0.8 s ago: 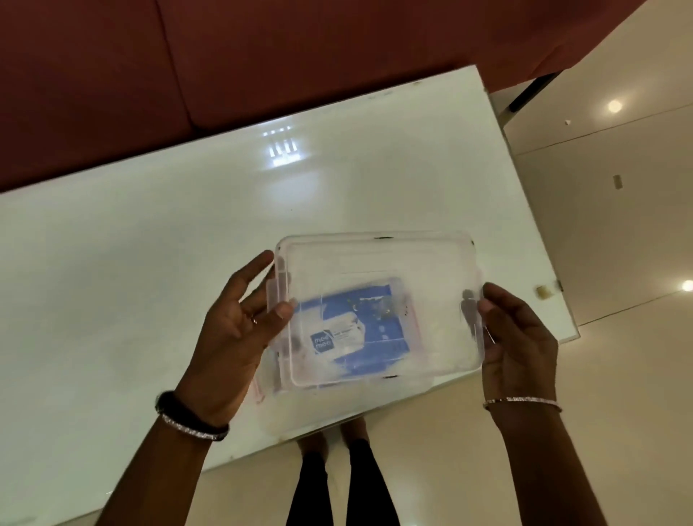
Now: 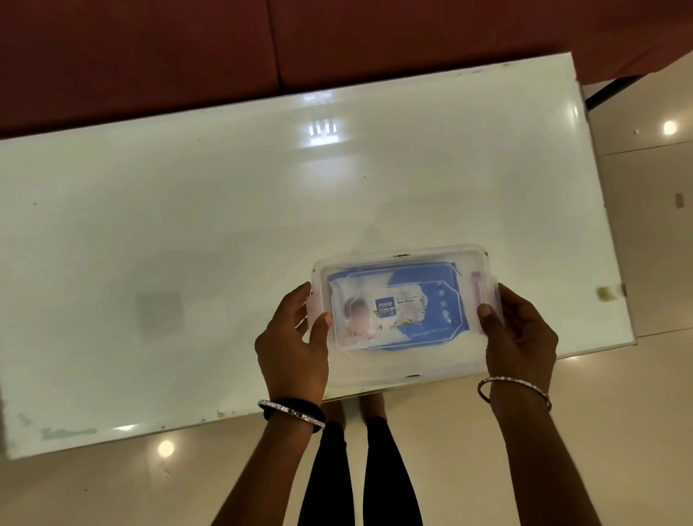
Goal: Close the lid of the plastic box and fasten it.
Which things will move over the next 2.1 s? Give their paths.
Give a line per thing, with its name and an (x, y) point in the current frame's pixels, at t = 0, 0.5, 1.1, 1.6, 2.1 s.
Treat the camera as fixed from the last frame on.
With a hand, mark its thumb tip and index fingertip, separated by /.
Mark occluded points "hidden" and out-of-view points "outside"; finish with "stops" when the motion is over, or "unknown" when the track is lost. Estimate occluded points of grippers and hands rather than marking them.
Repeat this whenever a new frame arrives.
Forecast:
left hand: (327, 314)/(306, 284) (322, 318)/(314, 302) (322, 314)/(304, 291) stops
right hand: (481, 307)/(498, 287) (480, 313)/(490, 289) (485, 311)/(484, 290) (481, 317)/(478, 295) (479, 306)/(494, 288)

